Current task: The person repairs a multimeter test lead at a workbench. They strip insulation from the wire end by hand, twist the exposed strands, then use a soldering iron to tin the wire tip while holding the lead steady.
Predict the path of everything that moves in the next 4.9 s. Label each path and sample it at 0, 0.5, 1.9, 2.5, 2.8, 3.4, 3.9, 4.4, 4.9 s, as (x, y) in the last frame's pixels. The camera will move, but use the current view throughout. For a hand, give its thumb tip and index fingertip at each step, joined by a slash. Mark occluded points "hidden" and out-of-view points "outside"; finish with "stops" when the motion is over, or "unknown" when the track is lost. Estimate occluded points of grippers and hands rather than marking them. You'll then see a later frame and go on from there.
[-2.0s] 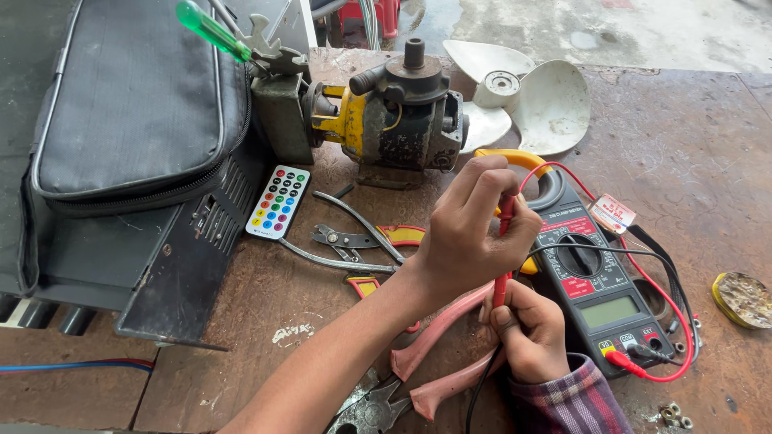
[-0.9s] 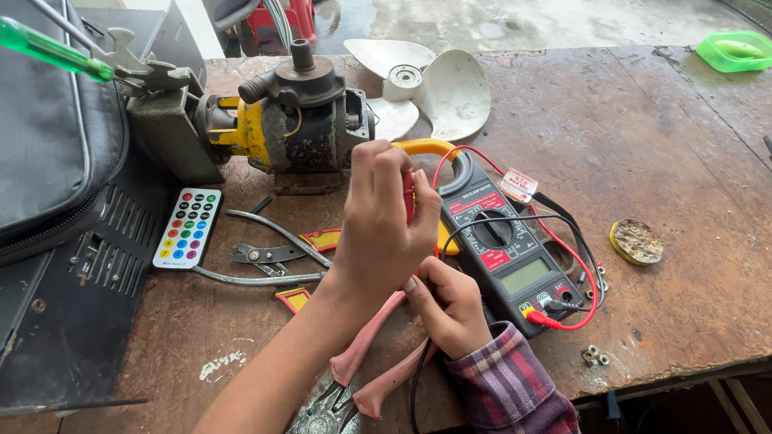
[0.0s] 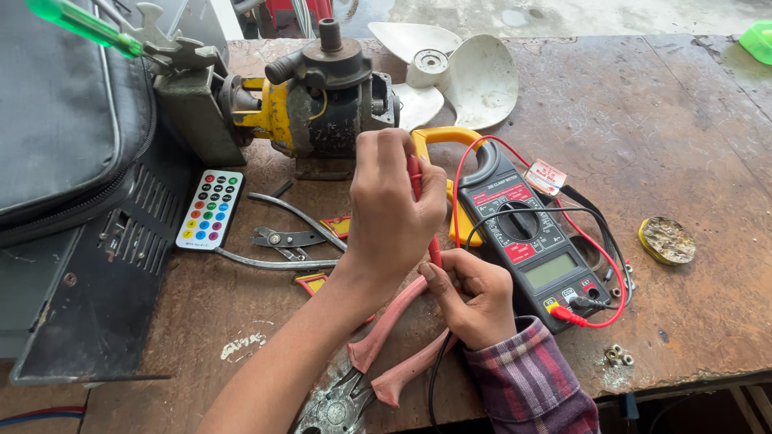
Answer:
red multimeter test probe with lead: (425, 217) (417, 226) (409, 223) (416, 211) (415, 210) (406, 211) stops
left hand: (426, 163)/(413, 150) (414, 164)/(401, 159) (406, 156)/(377, 156) (423, 163)/(387, 150) (419, 165)/(383, 147) (409, 163)/(375, 151) (417, 170)/(383, 152) (412, 166)/(377, 154) (411, 169)/(377, 154)
right hand: (425, 271)/(424, 269) (420, 275)/(423, 274) (424, 271)/(422, 269) (424, 268)/(422, 266) (423, 268)/(420, 265) (412, 274)/(408, 270) (409, 282)/(406, 279) stops

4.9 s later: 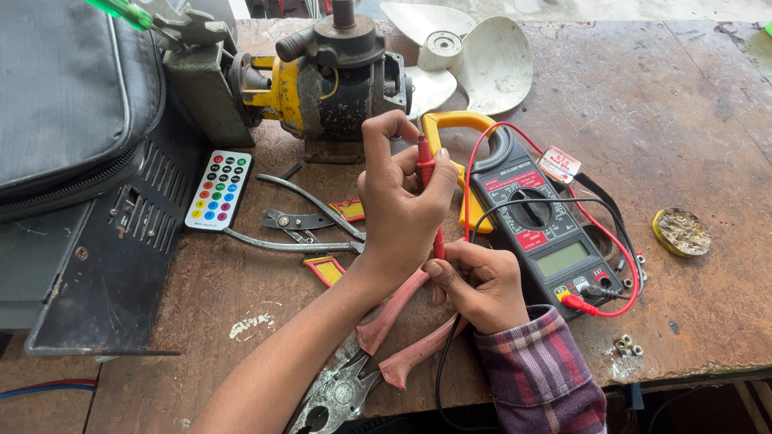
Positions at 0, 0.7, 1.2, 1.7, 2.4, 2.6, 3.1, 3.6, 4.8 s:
red multimeter test probe with lead: (432, 203) (415, 194) (448, 217) (457, 219) (455, 217) (450, 212) (445, 216) (442, 210) (444, 205)
left hand: (445, 153)/(410, 137) (425, 153)/(394, 136) (472, 188)/(454, 152) (483, 204)/(471, 167) (487, 197)/(475, 174) (484, 192)/(468, 174) (471, 194)/(445, 160) (466, 188)/(443, 155) (469, 182)/(452, 156)
right hand: (431, 267)/(425, 263) (458, 235)/(454, 194) (437, 252)/(476, 161) (437, 244)/(483, 177) (437, 221)/(482, 170) (434, 225)/(478, 165) (425, 234)/(469, 171) (425, 216)/(467, 163) (429, 197)/(472, 155)

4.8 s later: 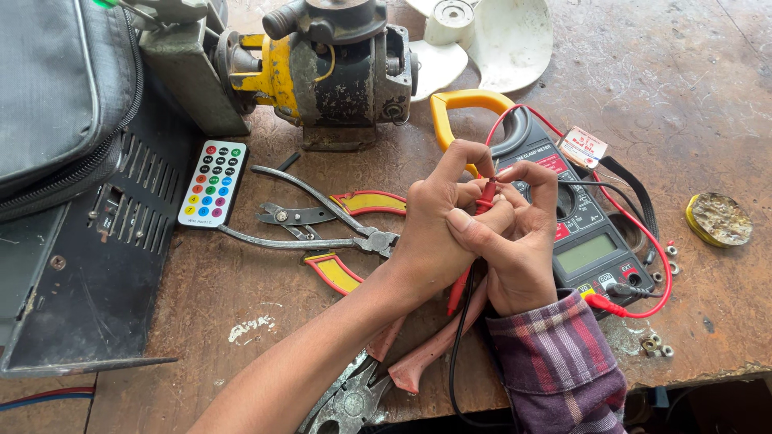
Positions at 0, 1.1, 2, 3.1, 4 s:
left hand: (507, 203)/(485, 171) (512, 210)/(486, 175) (515, 205)/(488, 180) (478, 168)/(475, 173) (500, 142)/(498, 143)
right hand: (458, 221)/(508, 168) (460, 233)/(511, 175) (459, 236)/(502, 182) (465, 261)/(492, 177) (492, 231)/(481, 187)

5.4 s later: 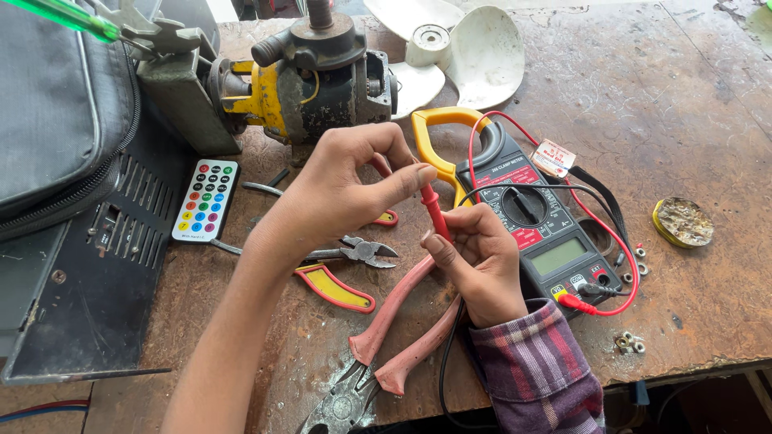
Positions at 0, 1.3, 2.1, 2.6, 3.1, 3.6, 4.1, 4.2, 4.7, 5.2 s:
red multimeter test probe with lead: (437, 217) (444, 239) (437, 236) (450, 216) (441, 221) (440, 219) (441, 221) (441, 221) (442, 226) (441, 232)
left hand: (430, 178)/(413, 178) (451, 209)/(431, 204) (433, 198)/(431, 191) (423, 176)/(437, 162) (434, 172)/(429, 163) (429, 170)/(426, 162) (438, 174)/(425, 165) (442, 178)/(426, 169) (449, 186)/(425, 180) (447, 193)/(419, 188)
right hand: (434, 236)/(442, 221) (427, 249)/(459, 241) (441, 234)/(442, 230) (447, 223)/(456, 219) (436, 230)/(452, 222) (429, 234)/(453, 222) (426, 237)/(457, 227) (424, 237)/(457, 228) (426, 242)/(461, 228) (420, 243)/(455, 228)

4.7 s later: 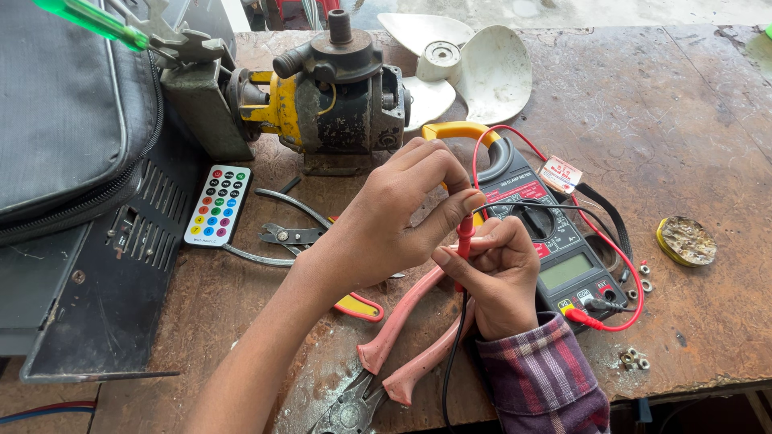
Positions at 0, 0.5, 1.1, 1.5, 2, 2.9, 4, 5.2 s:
red multimeter test probe with lead: (464, 241) (463, 247) (462, 255) (458, 247) (460, 245) (463, 250) (469, 246) (462, 257)
left hand: (476, 204)/(453, 197) (474, 210)/(447, 205) (472, 216)/(451, 210) (466, 214)/(456, 202) (466, 213)/(466, 205) (477, 229)/(471, 219) (462, 217)/(474, 210) (472, 238)/(480, 227)
right hand: (444, 255)/(479, 243) (439, 256)/(474, 243) (441, 260)/(469, 250) (443, 256)/(451, 244) (460, 247)/(447, 237) (463, 249)/(460, 242) (454, 252)/(468, 241) (476, 246)/(468, 235)

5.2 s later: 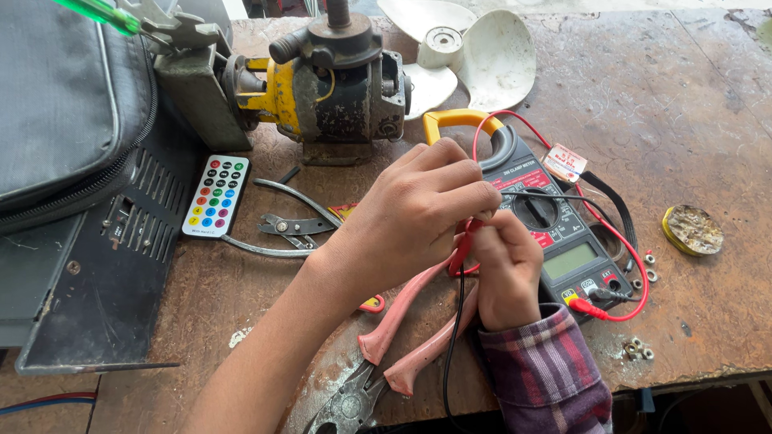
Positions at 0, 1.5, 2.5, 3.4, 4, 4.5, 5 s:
red multimeter test probe with lead: (464, 244) (482, 246) (482, 245) (519, 260) (532, 267) (528, 280) (527, 282)
bare metal cutting pliers: (326, 234) (326, 234) (326, 234) (374, 269) (377, 282) (370, 289) (395, 282)
left hand: (474, 223)/(483, 211) (475, 232)/(536, 188) (479, 229)/(519, 205) (382, 275)/(331, 223) (353, 293)/(347, 251) (303, 304)/(328, 260) (359, 281)/(337, 281)
right hand: (478, 233)/(470, 222) (510, 232)/(500, 208) (514, 226)/(497, 212) (552, 247)/(532, 237) (566, 247)/(550, 240) (558, 267)/(545, 255) (556, 272)/(540, 257)

